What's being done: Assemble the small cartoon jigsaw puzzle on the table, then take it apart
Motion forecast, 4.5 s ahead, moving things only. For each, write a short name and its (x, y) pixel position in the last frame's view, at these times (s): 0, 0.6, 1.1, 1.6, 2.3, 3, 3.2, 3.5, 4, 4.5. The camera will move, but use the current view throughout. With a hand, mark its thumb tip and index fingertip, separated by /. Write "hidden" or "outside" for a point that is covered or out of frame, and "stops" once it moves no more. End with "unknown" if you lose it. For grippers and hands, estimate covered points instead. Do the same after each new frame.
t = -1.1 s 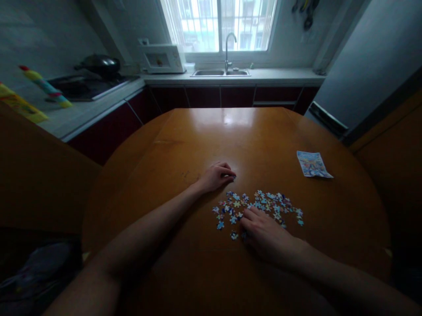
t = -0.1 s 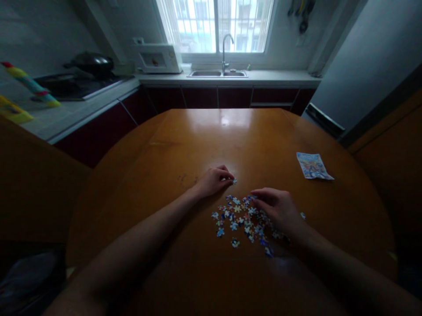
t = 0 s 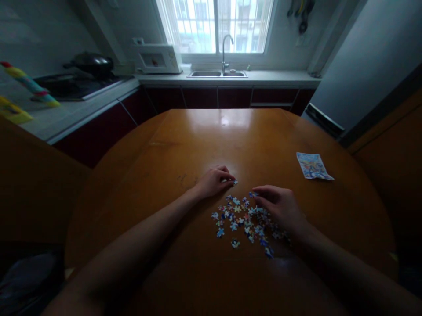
blue and purple jigsaw piece: (253, 194) (241, 173) (240, 181) (237, 182) stops
right hand: (253, 198)/(251, 192) (243, 176)/(241, 174) (241, 183)/(239, 182) (239, 185)/(237, 185) stops

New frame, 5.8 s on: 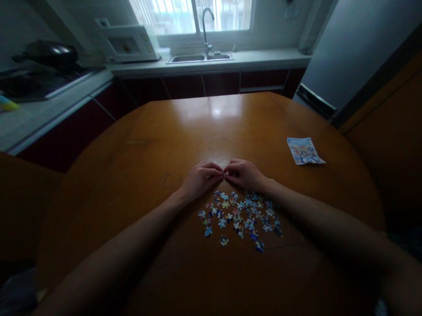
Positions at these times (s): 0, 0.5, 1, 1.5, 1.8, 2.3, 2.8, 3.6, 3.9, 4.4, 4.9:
right hand: (226, 177)/(224, 177) (223, 178)/(225, 179) (225, 177)/(225, 178) (225, 177)/(224, 176) (226, 177)/(225, 177) (226, 178)/(226, 181) (226, 178)/(227, 181) (226, 177)/(226, 180) (226, 178)/(226, 179) (251, 142)/(251, 146) (248, 150)/(248, 154)

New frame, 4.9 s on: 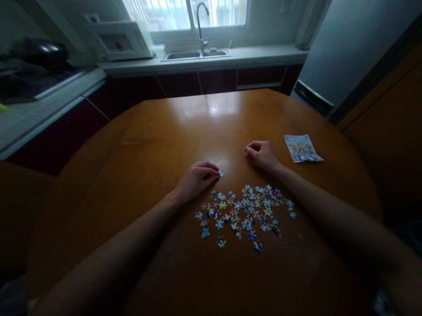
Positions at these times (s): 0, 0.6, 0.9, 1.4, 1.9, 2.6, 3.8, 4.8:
right hand: (245, 149)/(246, 152) (245, 150)/(244, 153) (245, 150)/(244, 153) (244, 150)/(243, 153) (244, 149)/(243, 153) (279, 188)/(278, 192) (296, 201)/(293, 205) (300, 201)/(300, 201)

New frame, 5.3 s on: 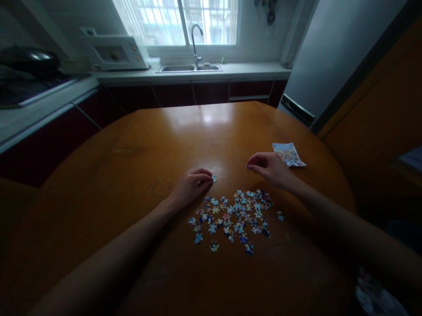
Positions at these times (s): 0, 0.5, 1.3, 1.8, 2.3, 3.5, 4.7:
pale blue patterned jigsaw piece: hidden (219, 173) (218, 179) (218, 180) (218, 181) (216, 180) (214, 179)
right hand: (248, 168)/(248, 168) (221, 172)/(219, 173) (221, 177)/(218, 179) (220, 178)/(217, 181) (221, 180)/(217, 182) (219, 180)/(217, 181) (221, 183)/(216, 187)

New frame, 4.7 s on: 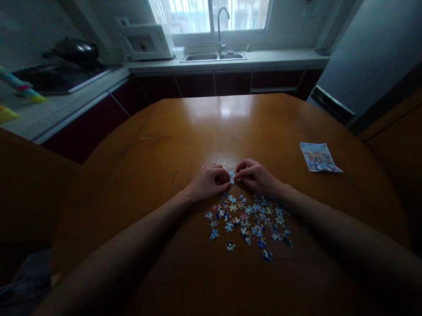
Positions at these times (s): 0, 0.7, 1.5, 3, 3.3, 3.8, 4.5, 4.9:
left hand: (230, 184)/(229, 183) (231, 181)/(231, 181) (231, 182)/(233, 179) (226, 179)/(234, 181) (223, 174)/(230, 175) (224, 172)/(229, 174) (229, 178)/(236, 178) (229, 176)/(235, 176)
right hand: (240, 179)/(234, 183) (240, 181)/(234, 185) (240, 177)/(231, 179) (239, 177)/(232, 179) (235, 182)/(229, 172) (233, 176)/(229, 167) (240, 169)/(236, 169) (239, 170)/(237, 172)

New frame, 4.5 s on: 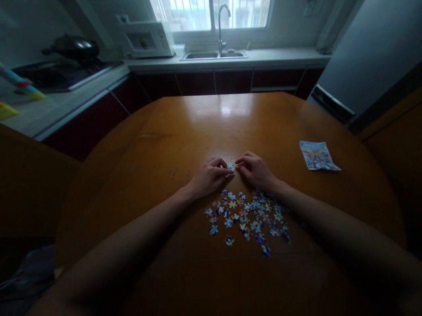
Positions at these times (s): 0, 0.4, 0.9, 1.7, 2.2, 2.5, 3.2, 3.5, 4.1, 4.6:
left hand: (229, 175)/(235, 175) (229, 174)/(235, 174) (227, 174)/(235, 175) (225, 173)/(234, 172) (225, 174)/(235, 172) (226, 173)/(235, 166) stops
right hand: (240, 166)/(236, 167) (239, 168)/(236, 170) (240, 168)/(236, 170) (239, 168)/(236, 171) (239, 168)/(236, 170) (239, 168)/(236, 170) (245, 175)/(242, 175) (252, 209)/(252, 214) (252, 218)/(251, 222) (253, 218)/(246, 220)

